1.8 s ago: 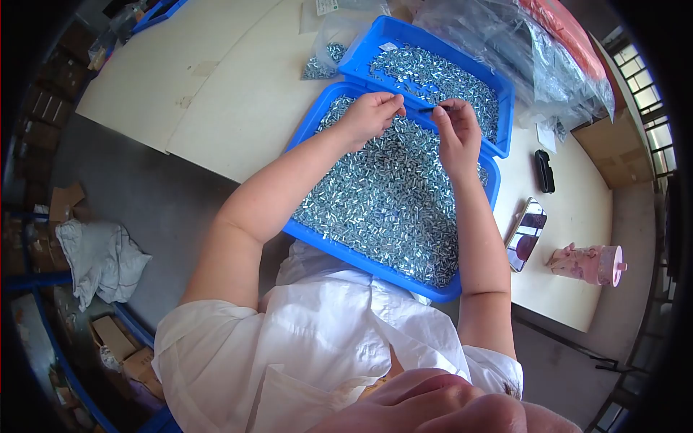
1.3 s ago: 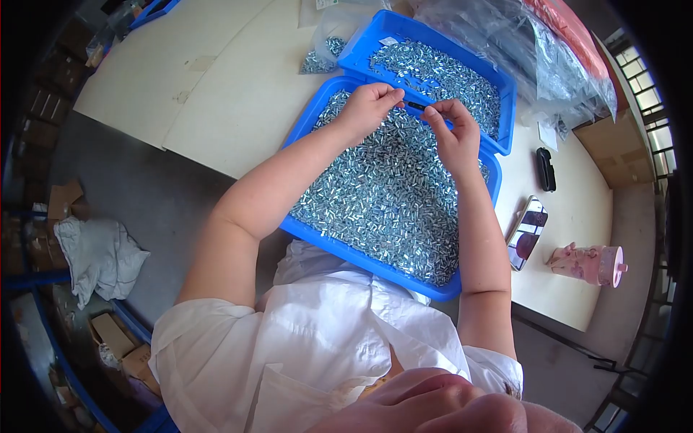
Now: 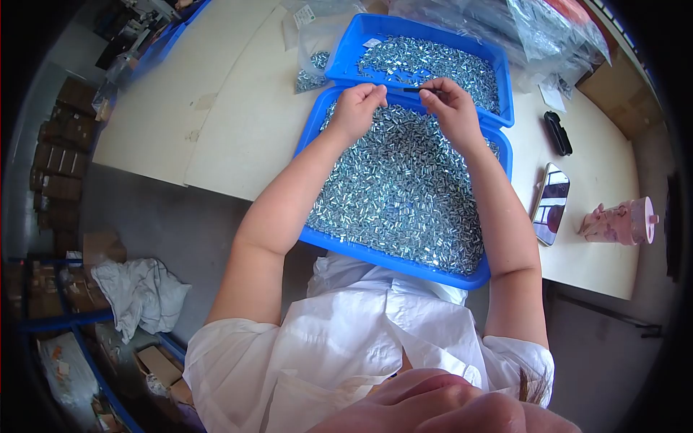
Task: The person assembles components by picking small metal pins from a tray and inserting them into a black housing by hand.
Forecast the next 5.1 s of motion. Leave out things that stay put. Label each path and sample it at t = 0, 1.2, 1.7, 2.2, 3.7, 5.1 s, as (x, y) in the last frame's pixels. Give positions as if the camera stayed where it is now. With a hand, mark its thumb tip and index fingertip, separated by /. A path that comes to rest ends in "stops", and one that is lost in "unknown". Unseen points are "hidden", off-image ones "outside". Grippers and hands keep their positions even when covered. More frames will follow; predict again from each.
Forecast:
black rod-shaped housing: (415, 90) (409, 96) (408, 96) (406, 98) (407, 100) (412, 106)
small silver metal pin: (392, 89) (393, 96) (391, 96) (392, 95) (396, 98) (399, 103)
left hand: (382, 89)/(384, 107) (382, 95)/(389, 93) (382, 90)/(385, 96) (383, 89)/(386, 94) (391, 96)/(388, 100) (394, 105)/(391, 102)
right hand: (421, 92)/(421, 89) (415, 99)/(417, 94) (414, 99)/(417, 94) (413, 96)/(422, 111) (412, 105)/(414, 103) (411, 110)/(411, 107)

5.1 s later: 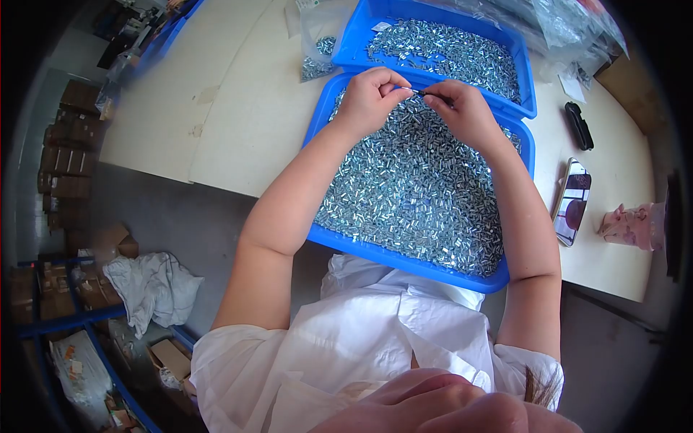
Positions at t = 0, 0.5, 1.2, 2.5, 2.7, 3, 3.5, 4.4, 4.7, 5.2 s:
black rod-shaped housing: (429, 94) (430, 80) (426, 84) stops
right hand: (428, 99)/(428, 94) (440, 76)/(438, 71) (433, 86)/(433, 80) (436, 74)/(432, 91) (434, 82)/(432, 91) (432, 86)/(432, 92) (433, 79)/(432, 92) (430, 92)/(428, 88) stops

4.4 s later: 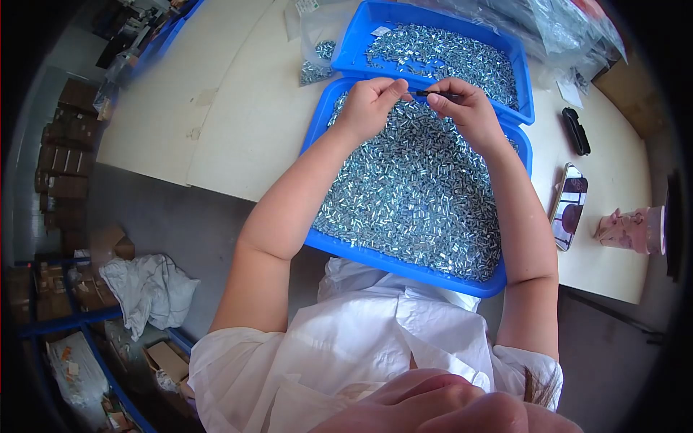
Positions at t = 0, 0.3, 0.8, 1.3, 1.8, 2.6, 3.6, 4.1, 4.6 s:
left hand: (409, 92)/(407, 98) (408, 93)/(404, 94) (408, 93)/(404, 95) (402, 83)/(403, 95) (389, 89)/(396, 77) (399, 90)/(406, 89) (409, 100)/(404, 88) (412, 101)/(405, 80) (409, 83)/(406, 100)
right hand: (429, 98)/(427, 95) (428, 98)/(426, 95) (428, 96)/(427, 94) (429, 95)/(428, 94) (430, 94)/(430, 92) (430, 95)/(430, 93) (426, 93)/(428, 108) (434, 84)/(432, 109) (434, 84)/(433, 109)

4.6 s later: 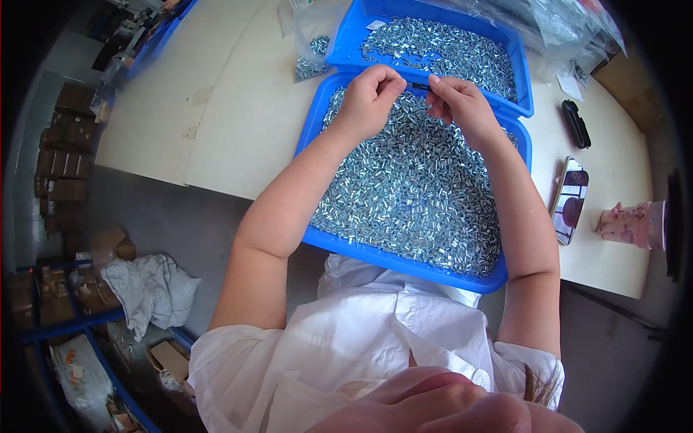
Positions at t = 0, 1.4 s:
left hand: (404, 76)/(401, 93) (411, 99)/(405, 89)
right hand: (430, 77)/(429, 102) (423, 99)/(423, 89)

